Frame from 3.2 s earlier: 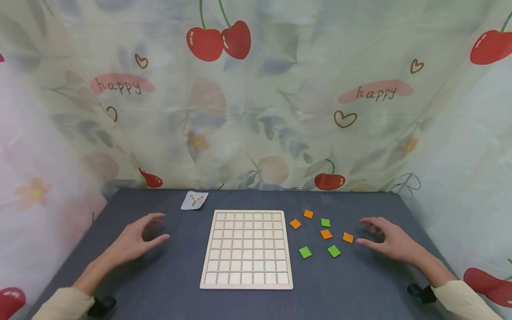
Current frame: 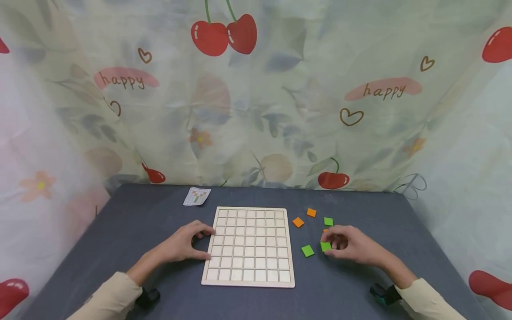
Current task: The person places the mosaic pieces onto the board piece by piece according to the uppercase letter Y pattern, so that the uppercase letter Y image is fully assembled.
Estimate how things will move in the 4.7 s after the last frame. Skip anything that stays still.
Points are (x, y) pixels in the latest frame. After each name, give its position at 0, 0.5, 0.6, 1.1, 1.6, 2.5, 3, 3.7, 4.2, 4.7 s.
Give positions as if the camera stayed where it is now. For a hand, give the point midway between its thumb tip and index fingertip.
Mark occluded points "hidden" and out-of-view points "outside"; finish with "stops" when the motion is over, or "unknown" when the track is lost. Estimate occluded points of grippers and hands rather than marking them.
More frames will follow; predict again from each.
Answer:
green square mosaic tile: (326, 246) (317, 244) (315, 243) (296, 244) (280, 250) (261, 257) (253, 261) (250, 261) stops
right hand: (321, 245) (313, 243) (311, 242) (293, 243) (279, 248) (260, 256) (252, 258) stops

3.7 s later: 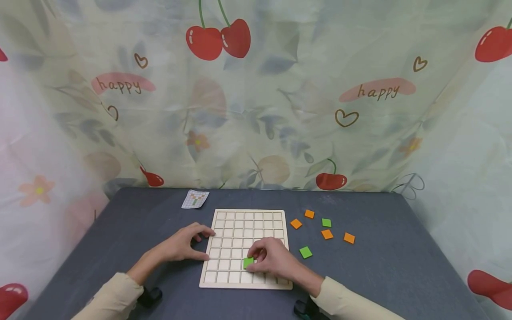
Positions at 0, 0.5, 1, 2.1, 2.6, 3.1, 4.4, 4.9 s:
right hand: (247, 261) (246, 261) (245, 261) (284, 254) (308, 253) (316, 253) (303, 250) (304, 252)

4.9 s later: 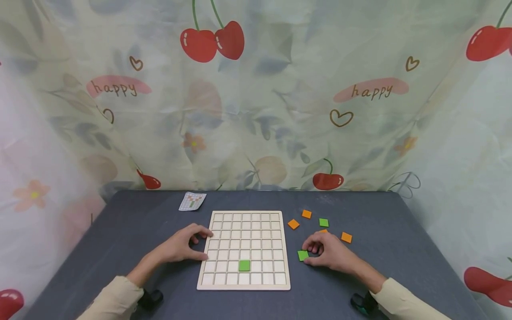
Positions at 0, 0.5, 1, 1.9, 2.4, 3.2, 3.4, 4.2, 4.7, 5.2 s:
green square mosaic tile: (303, 255) (302, 252) (293, 252) (267, 252) (259, 252) (250, 251) (248, 251) (245, 254) stops
right hand: (302, 252) (301, 251) (291, 249) (267, 250) (258, 250) (249, 249) (247, 249) stops

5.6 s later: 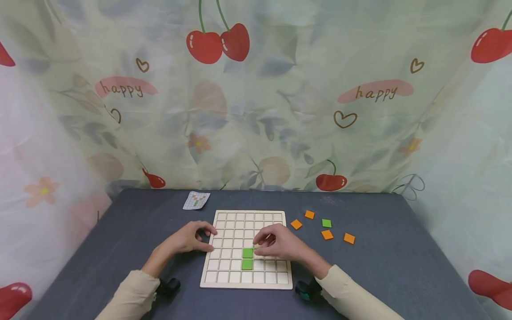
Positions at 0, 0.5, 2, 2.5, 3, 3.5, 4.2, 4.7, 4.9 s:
green square mosaic tile: (326, 223) (326, 223) (326, 223) (326, 223) (328, 220) (336, 222) (330, 228) (316, 234) (309, 238)
right hand: (255, 246) (284, 243) (323, 219) (323, 221) (326, 219) (332, 221) (327, 227) (313, 232) (307, 236)

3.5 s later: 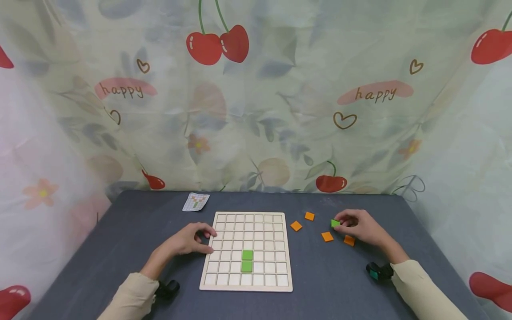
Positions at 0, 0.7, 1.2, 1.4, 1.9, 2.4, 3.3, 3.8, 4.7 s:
green square mosaic tile: (336, 223) (330, 229) (316, 235) (310, 239) (293, 243) (281, 245) (263, 241) (254, 243) (248, 244)
right hand: (332, 223) (327, 228) (313, 234) (307, 237) (292, 241) (281, 243) (263, 239) (253, 240) (247, 242)

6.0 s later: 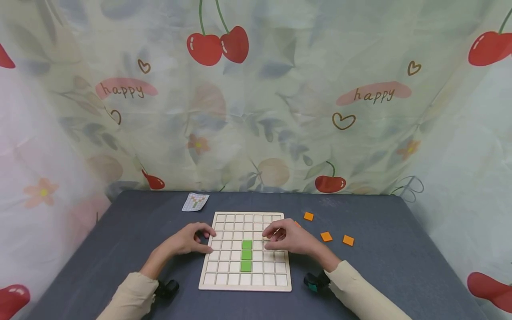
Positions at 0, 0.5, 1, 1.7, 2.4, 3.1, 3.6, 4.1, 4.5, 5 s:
orange square mosaic tile: (348, 240) (348, 240) (348, 240) (348, 240) (348, 240) (348, 240) (348, 240) (344, 237) (335, 236) (316, 235)
right hand: (264, 239) (290, 238) (316, 239) (342, 235) (345, 234) (343, 238) (342, 238) (339, 235) (330, 234) (312, 233)

